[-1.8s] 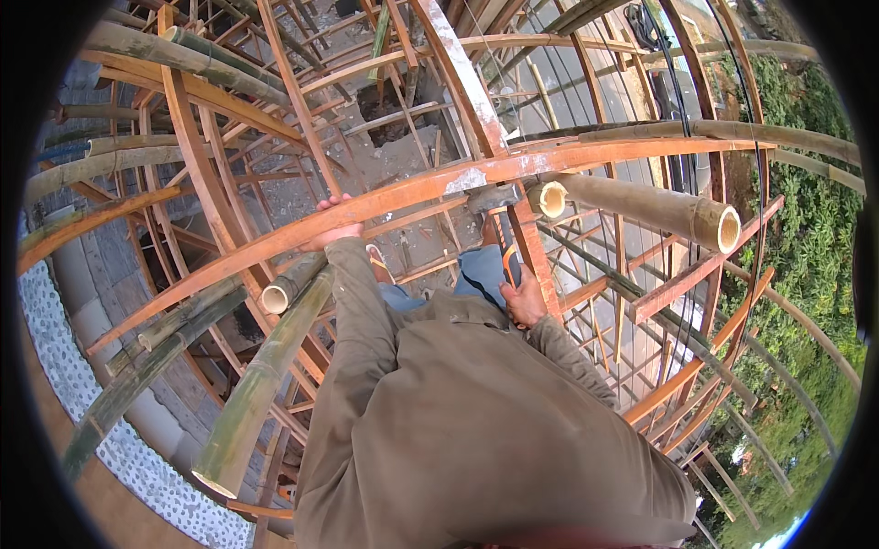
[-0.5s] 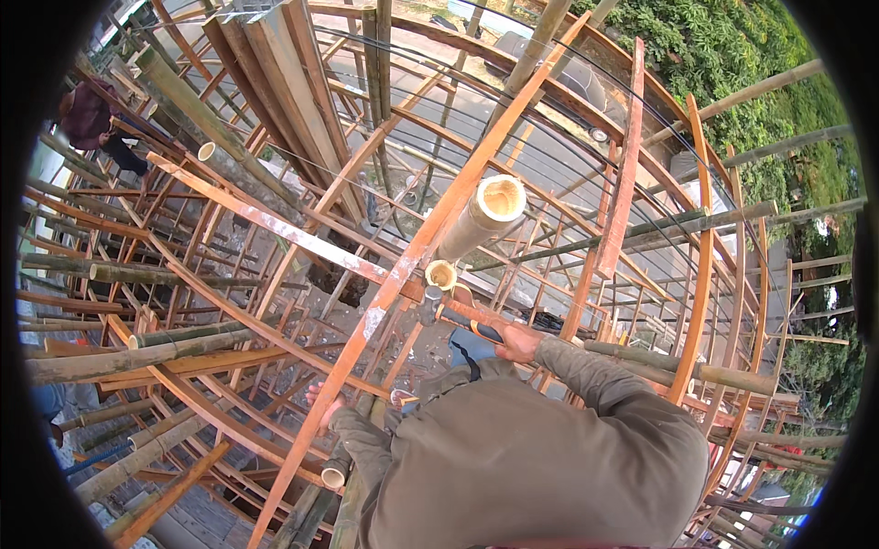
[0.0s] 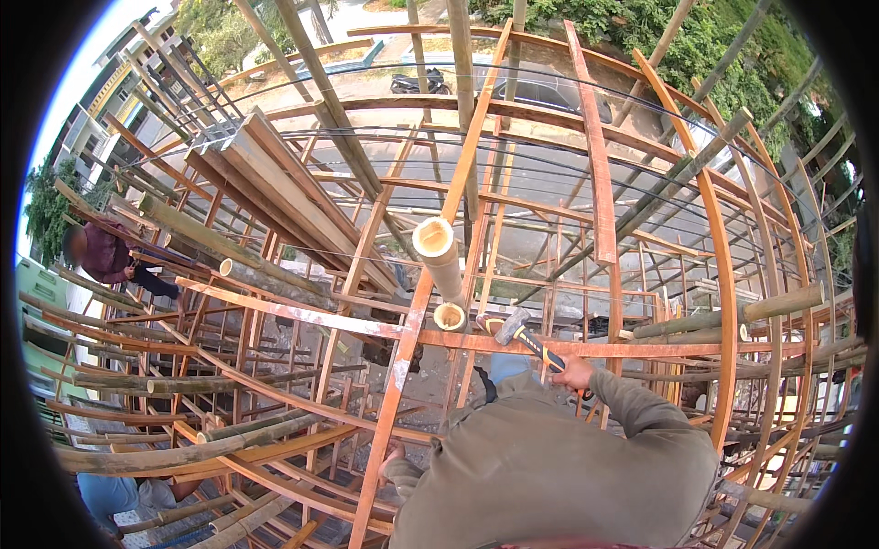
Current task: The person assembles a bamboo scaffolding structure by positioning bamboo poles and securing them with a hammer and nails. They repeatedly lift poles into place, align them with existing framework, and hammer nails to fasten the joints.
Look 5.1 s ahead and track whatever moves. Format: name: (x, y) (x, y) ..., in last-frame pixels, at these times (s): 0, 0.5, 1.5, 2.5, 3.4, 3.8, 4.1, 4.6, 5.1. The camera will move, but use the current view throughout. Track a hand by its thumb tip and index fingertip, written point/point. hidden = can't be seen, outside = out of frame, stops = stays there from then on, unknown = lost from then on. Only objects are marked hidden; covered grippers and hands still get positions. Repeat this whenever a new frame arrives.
small sledgehammer with orange and black handle: (533, 344) (528, 337) (550, 342) (558, 348) (556, 353) (553, 356) (550, 359) (552, 361) (544, 358)
left hand: (374, 478)/(373, 451) (382, 486)/(396, 471) (486, 227)/(458, 188) (430, 216)/(444, 191) (419, 230)/(432, 197) (411, 227)/(427, 197) (404, 229)/(425, 199) (399, 239)/(414, 208) (393, 237)/(406, 206)
right hand: (550, 381)/(552, 372) (559, 371)/(561, 357) (584, 357)/(578, 337) (580, 366)/(583, 340) (579, 366)/(583, 347) (578, 367)/(582, 350) (578, 370)/(581, 355) (572, 374)/(577, 359) (569, 369)/(571, 356)

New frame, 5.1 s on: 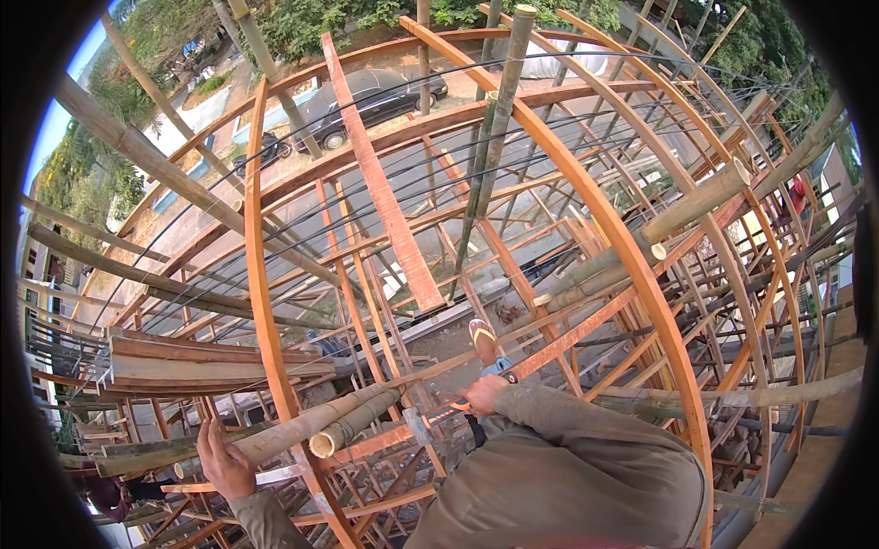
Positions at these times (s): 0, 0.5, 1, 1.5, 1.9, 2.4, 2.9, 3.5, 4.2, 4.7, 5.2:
left hand: (219, 447)/(208, 420) (215, 458)/(189, 451) (409, 494)/(391, 496) (409, 486)/(405, 486) (385, 412)/(373, 404) (378, 412)/(368, 411) (385, 410)/(377, 412) (389, 413)/(381, 413) (385, 410)/(378, 409) (380, 403)/(372, 401) (381, 402)/(371, 398)

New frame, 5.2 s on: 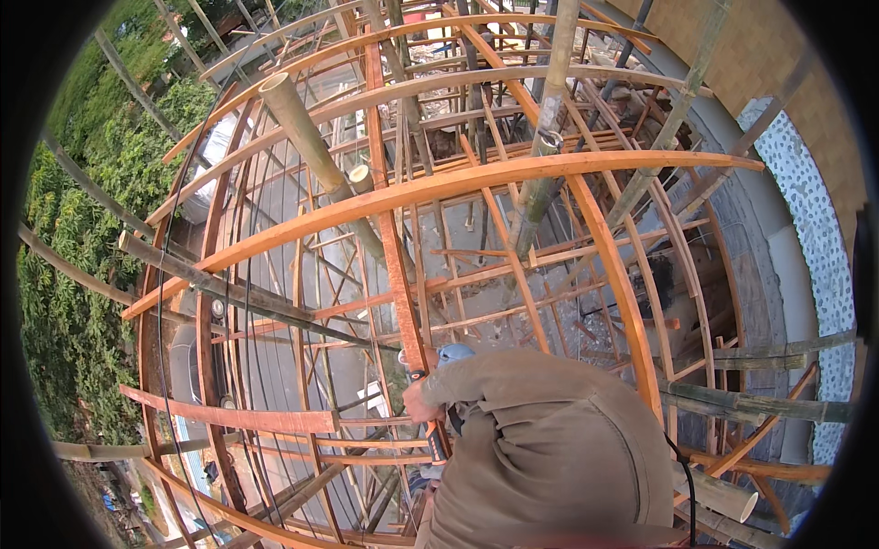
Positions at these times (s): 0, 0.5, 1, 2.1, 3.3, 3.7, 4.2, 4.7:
small sledgehammer with orange and black handle: (435, 441) (442, 441) (448, 436) (468, 420) (470, 430) (458, 429) (447, 439) (444, 443)
left hand: (433, 479)/(431, 484) (439, 479)/(437, 485) (445, 476)/(447, 482) (454, 470)/(456, 477) (462, 469)/(462, 474) (450, 471)/(453, 472) (445, 476)/(452, 479) (445, 479)/(447, 478)
right hand: (444, 416)/(431, 411) (446, 412)/(437, 407) (453, 409)/(441, 404) (468, 393)/(441, 397) (467, 397)/(450, 401) (462, 401)/(445, 401) (452, 405)/(442, 402) (451, 409)/(441, 406)

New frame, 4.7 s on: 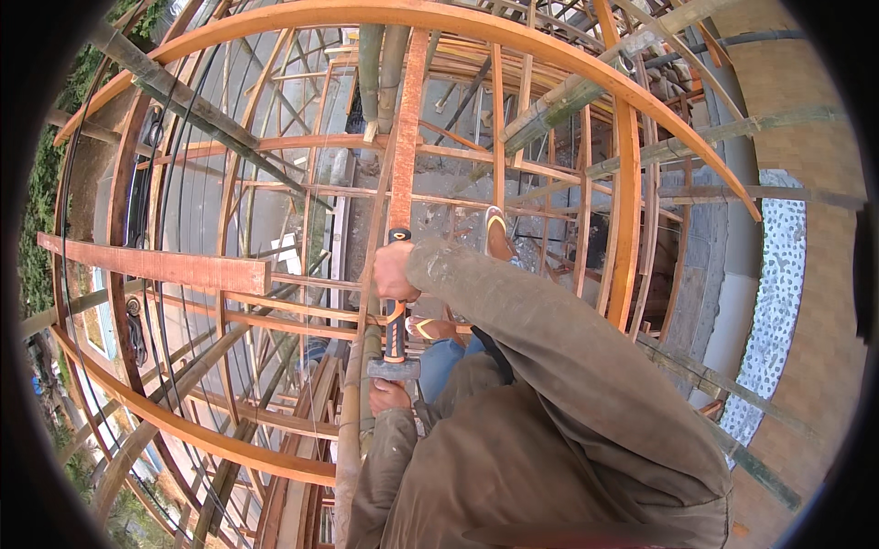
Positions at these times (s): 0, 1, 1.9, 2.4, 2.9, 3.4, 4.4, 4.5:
small sledgehammer with orange and black handle: (396, 334) (383, 316) (544, 209) (600, 188) (621, 149) (578, 91) (532, 43) (531, 41)
left hand: (378, 376)/(377, 373) (368, 369)/(363, 370) (376, 271)/(352, 269) (402, 173)/(366, 188) (399, 183)/(367, 196) (403, 189)/(373, 203) outside outside
right hand: (414, 293)/(402, 286) (398, 284)/(379, 282) (564, 235)/(563, 218) (605, 215)/(604, 212) (618, 176)/(621, 178) (580, 116)/(582, 120) (555, 59)/(554, 58) (554, 54)/(554, 56)

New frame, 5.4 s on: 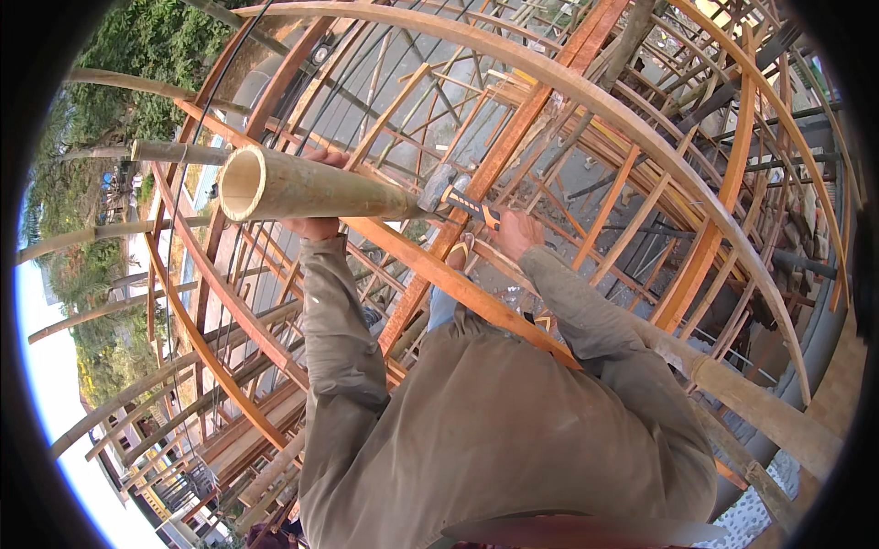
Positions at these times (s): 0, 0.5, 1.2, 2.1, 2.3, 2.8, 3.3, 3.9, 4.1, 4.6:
small sledgehammer with orange and black handle: (467, 205) (462, 209) (472, 224) (477, 221) (480, 214) (528, 197) (516, 184) (370, 76) (336, 64) (319, 43)
left hand: (273, 187)/(314, 152) (335, 244)/(340, 228) (492, 217)/(496, 225) (501, 214)/(500, 221) (508, 217)/(505, 223) (521, 219)/(513, 222) (342, 239)/(334, 227) (297, 210)/(235, 159) (267, 228)/(240, 180) (261, 223)/(215, 166)
right hand: (490, 233)/(502, 221) (489, 252)/(502, 230) (702, 172)/(684, 169) (531, 230)/(524, 226) (514, 268)/(507, 245) (523, 258)/(531, 246) (514, 237)/(520, 226) (372, 108)/(379, 107) (331, 87)/(338, 89) (312, 53)/(315, 56)

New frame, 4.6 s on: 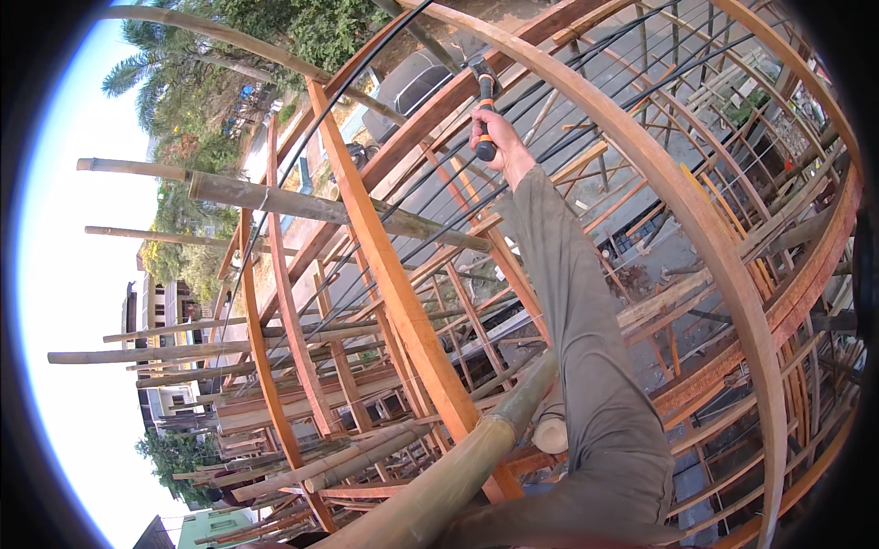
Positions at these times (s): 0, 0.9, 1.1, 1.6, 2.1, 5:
small sledgehammer with orange and black handle: (486, 99) (564, 153) (539, 92) (570, 144) (577, 158) (542, 137)
right hand: (473, 111)/(477, 117) (548, 133)/(548, 140) (521, 106)/(529, 113) (551, 125)/(552, 129) (558, 148)/(561, 153) (518, 138)/(524, 145)

